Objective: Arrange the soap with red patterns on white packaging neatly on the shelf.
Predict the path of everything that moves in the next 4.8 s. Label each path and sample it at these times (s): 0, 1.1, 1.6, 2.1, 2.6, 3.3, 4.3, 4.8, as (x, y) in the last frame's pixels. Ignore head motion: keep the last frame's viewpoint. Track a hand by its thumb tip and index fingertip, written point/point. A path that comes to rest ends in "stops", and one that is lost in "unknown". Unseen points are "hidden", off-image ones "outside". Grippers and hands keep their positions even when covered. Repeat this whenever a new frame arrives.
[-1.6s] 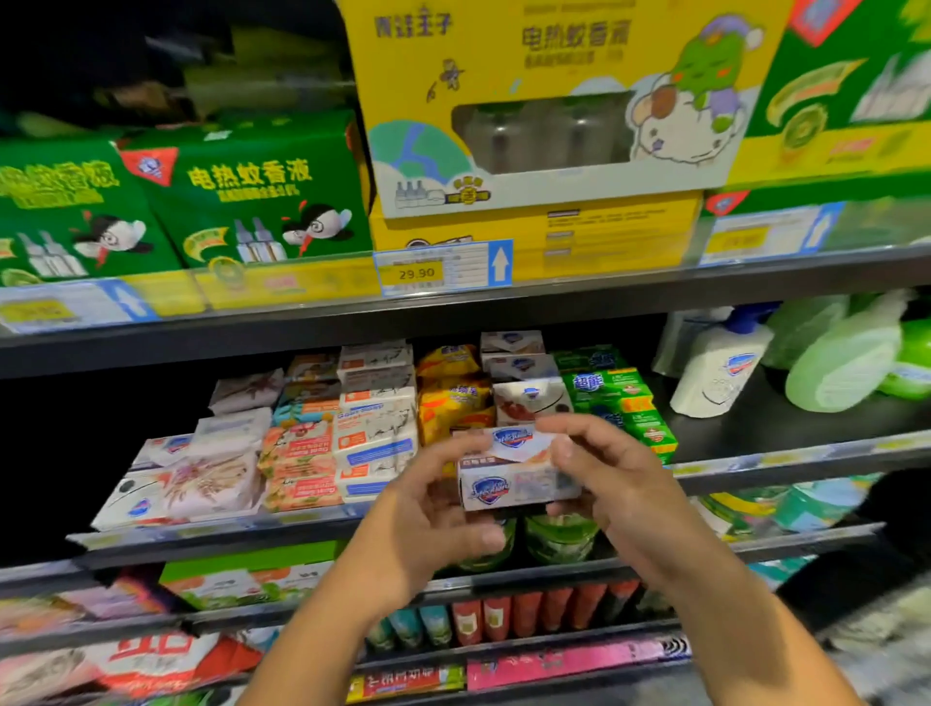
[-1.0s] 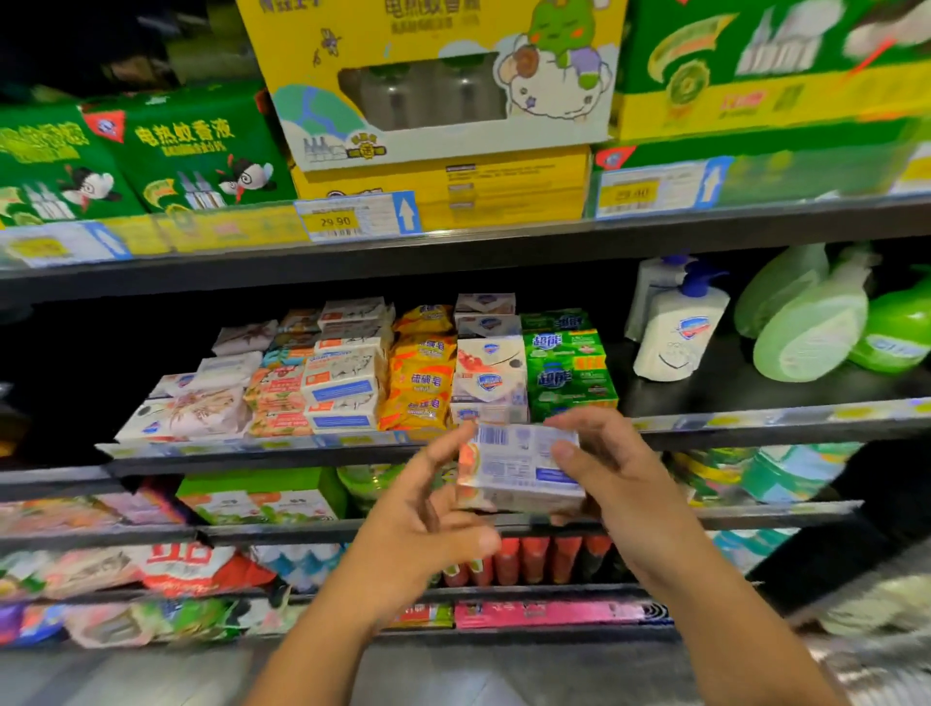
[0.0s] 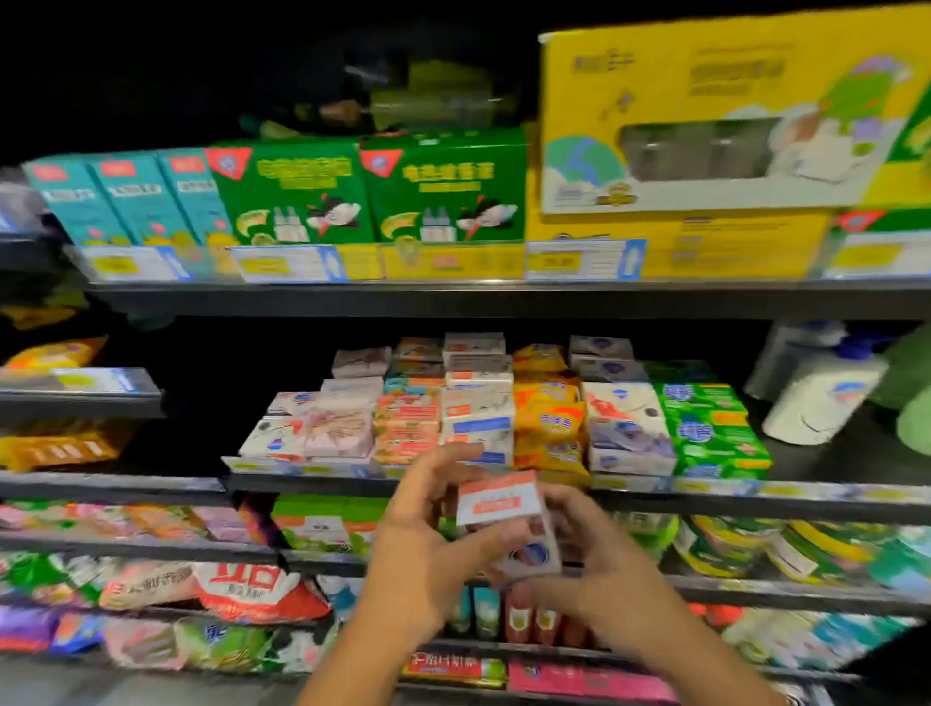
white soap box with orange-red grapefruit pattern: (508, 524) (324, 468) (303, 416) (293, 359) (300, 378) (311, 374) stops
left hand: (539, 537)/(494, 460) (285, 435)/(298, 442) (258, 409)/(258, 378) (305, 435)/(290, 401) (306, 435)/(294, 402) (308, 400)/(310, 404) (556, 402)/(515, 346) (555, 396)/(509, 360)
right hand: (513, 594)/(515, 499) (328, 443)/(345, 462) (274, 413)/(298, 400) (287, 366)/(295, 339) (299, 374)/(297, 369) (412, 385)/(422, 385) (620, 360)/(626, 328) (629, 377)/(626, 346)

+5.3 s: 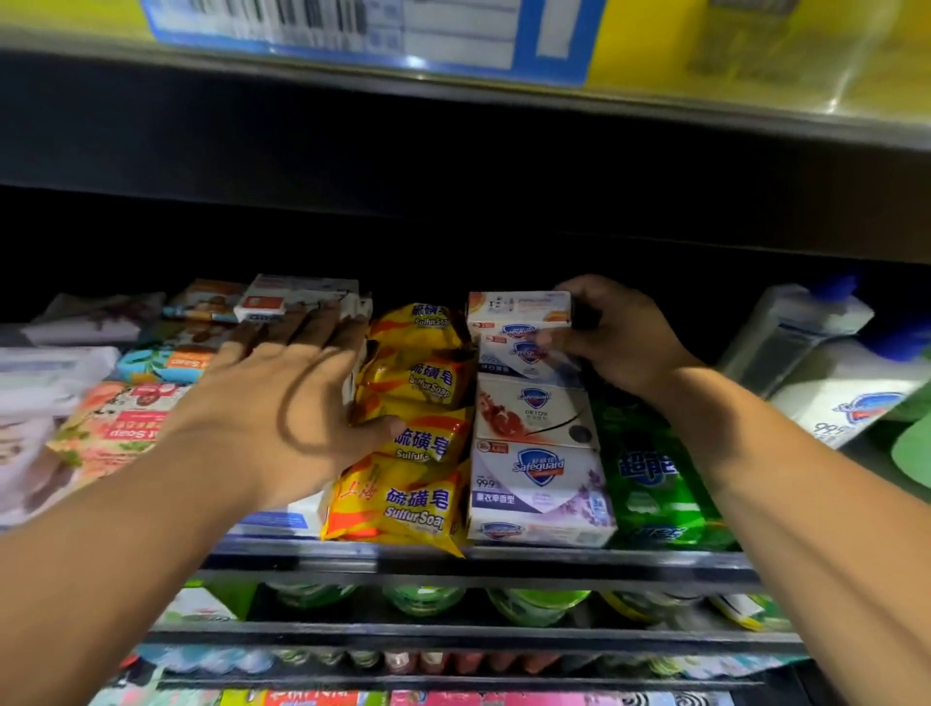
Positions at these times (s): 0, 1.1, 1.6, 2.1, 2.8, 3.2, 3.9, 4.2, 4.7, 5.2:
white soap box with orange-red grapefruit pattern: (519, 310) (616, 548) (665, 638) (579, 591) (591, 616) (567, 663) (572, 594) (501, 572) (348, 504) outside
left hand: (408, 415)/(364, 360) (584, 634)/(616, 504) (696, 601)/(602, 511) (571, 642)/(545, 525) outside/(541, 554) outside/(595, 577) outside/(486, 558) (476, 552)/(476, 541) (213, 526)/(235, 429) outside
right hand: (537, 335)/(545, 297) (679, 526)/(638, 495) (757, 651)/(717, 517) outside/(643, 589) outside/(631, 594) outside/(550, 620) (753, 699)/(758, 482) (670, 518)/(605, 528) (482, 405)/(367, 471) outside

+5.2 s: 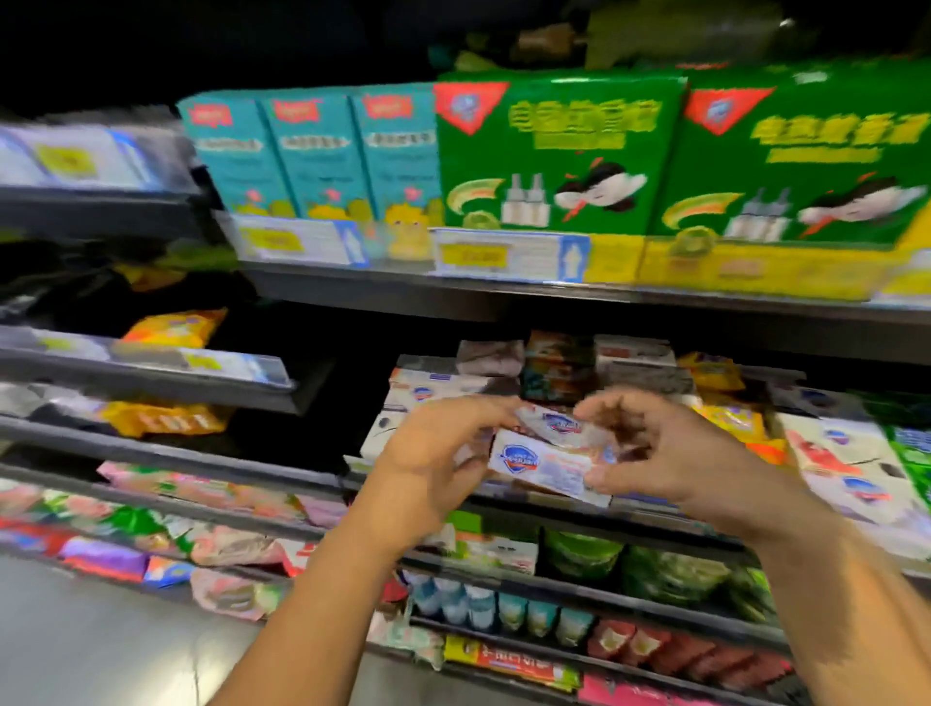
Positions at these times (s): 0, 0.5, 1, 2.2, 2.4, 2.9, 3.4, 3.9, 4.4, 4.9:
white soap box with orange-red grapefruit pattern: (553, 454) (484, 372) (433, 322) (434, 342) stops
left hand: (497, 451)/(518, 410) (422, 385)/(410, 367) (427, 398)/(406, 364) (432, 403)/(410, 370) (429, 402)/(416, 371) (435, 375)/(426, 359) (739, 414)/(707, 376) (761, 436)/(721, 390) (788, 477)/(705, 396) (783, 479)/(707, 392)
right hand: (571, 485)/(572, 421) (477, 397)/(496, 374) (428, 338)/(426, 326) (447, 335)/(451, 346) (471, 349)/(481, 346) (580, 414)/(611, 393) (826, 478)/(848, 431) (880, 451)/(873, 399) (832, 458)/(826, 368) (850, 466)/(833, 385)

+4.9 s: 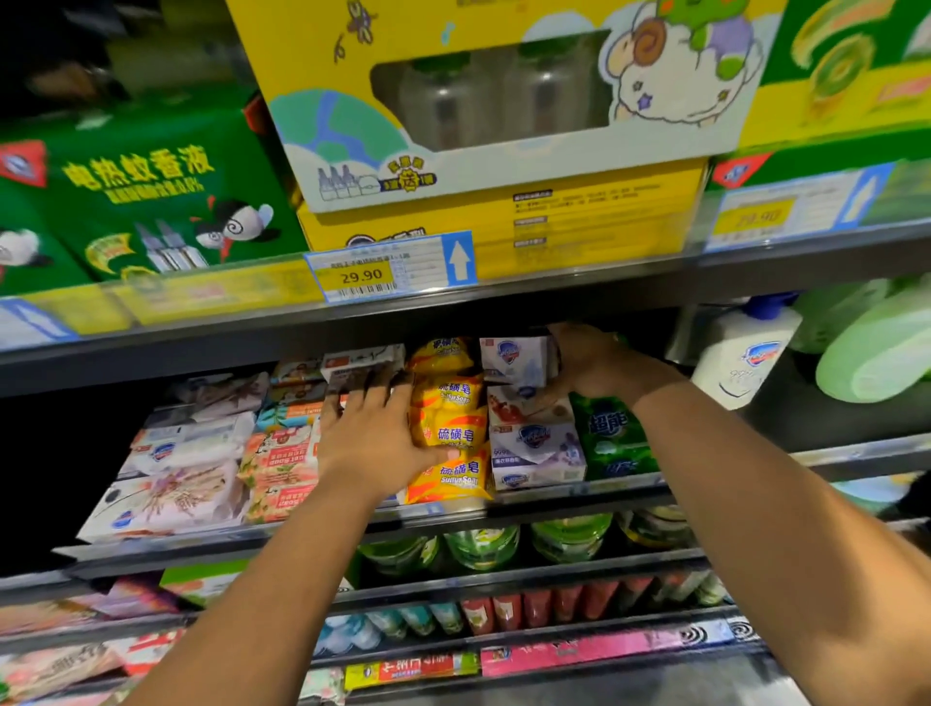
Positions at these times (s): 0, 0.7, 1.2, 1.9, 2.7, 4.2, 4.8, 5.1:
white and blue Safeguard soap box: (516, 361) (537, 399) (584, 473) (643, 479) (666, 474) (596, 442) (585, 453) (594, 419)
left hand: (460, 446)/(410, 380) (463, 439)/(408, 383) (577, 537)/(549, 438) (629, 576)/(582, 410) (653, 524)/(625, 415) (612, 454)/(577, 379) (577, 518)/(552, 437) (559, 408)/(551, 389)
right hand: (527, 415)/(527, 343) (550, 448)/(556, 384) (620, 507)/(587, 434) (663, 460)/(652, 430) (706, 444)/(669, 435) (591, 504)/(603, 425) (587, 469)/(597, 386) (621, 405)/(618, 392)

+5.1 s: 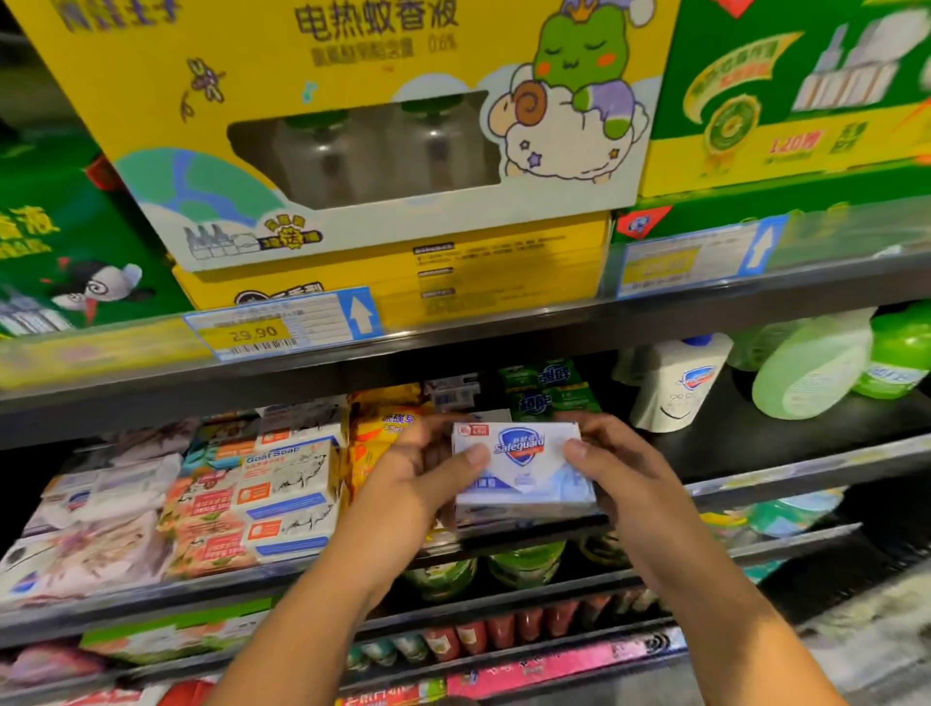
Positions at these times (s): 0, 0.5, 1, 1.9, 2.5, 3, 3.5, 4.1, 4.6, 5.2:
white and blue Safeguard soap box: (522, 466) (508, 473) (345, 484) (48, 438) (100, 430) stops
left hand: (485, 457)/(481, 432) (473, 465)/(479, 423) (308, 500)/(285, 450) (61, 556)/(48, 519) (49, 558)/(28, 513) (47, 557)/(35, 516) (78, 493)/(92, 457) (347, 465)/(331, 412) (376, 505)/(330, 405) (373, 502)/(329, 408)
right hand: (550, 449)/(549, 433) (570, 409)/(520, 454) (369, 522)/(375, 442) (39, 456)/(67, 423) (114, 438)/(117, 435) (40, 475)/(96, 465) (232, 472)/(250, 445) (476, 487)/(470, 404) (479, 489)/(489, 428) (483, 443)/(492, 401)

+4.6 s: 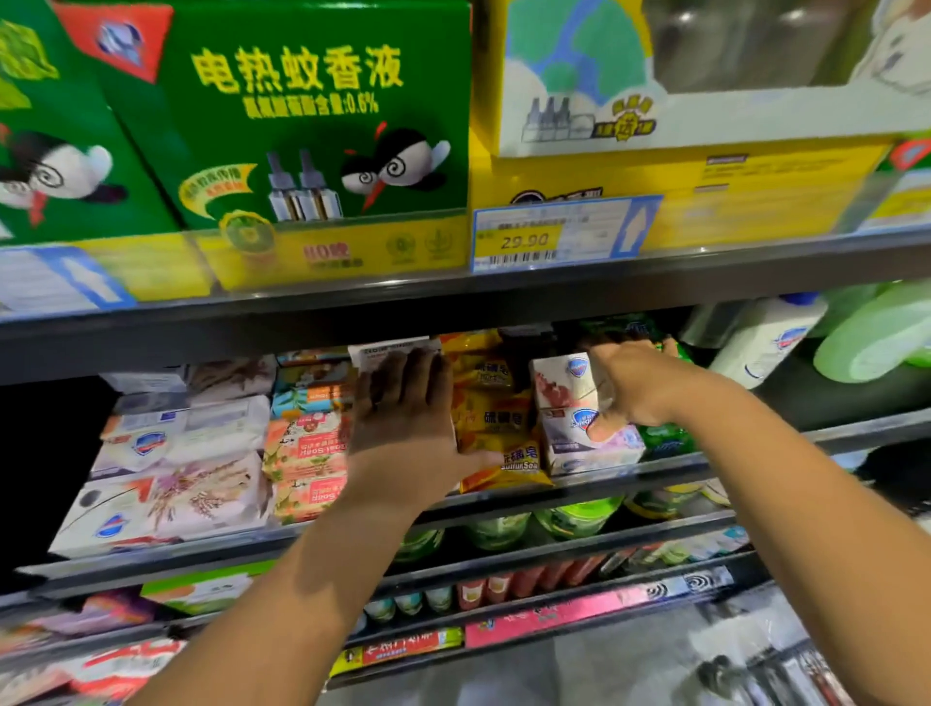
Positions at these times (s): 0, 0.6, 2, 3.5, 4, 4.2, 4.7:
white soap box with red pomegranate pattern: (566, 381) (600, 367) (724, 530) (770, 478) (754, 500) (789, 484) (771, 478)
left hand: (504, 448)/(443, 348) (497, 446)/(440, 351) (679, 494)/(688, 462) (765, 526)/(704, 453) (805, 515)/(774, 414) (765, 521)/(696, 407) (722, 526)/(668, 435)
right hand: (591, 436)/(593, 379) (611, 389)/(619, 348) (744, 502)/(741, 487) (787, 529)/(765, 459) (701, 560)/(692, 465) (836, 519)/(793, 408) (829, 494)/(817, 414)

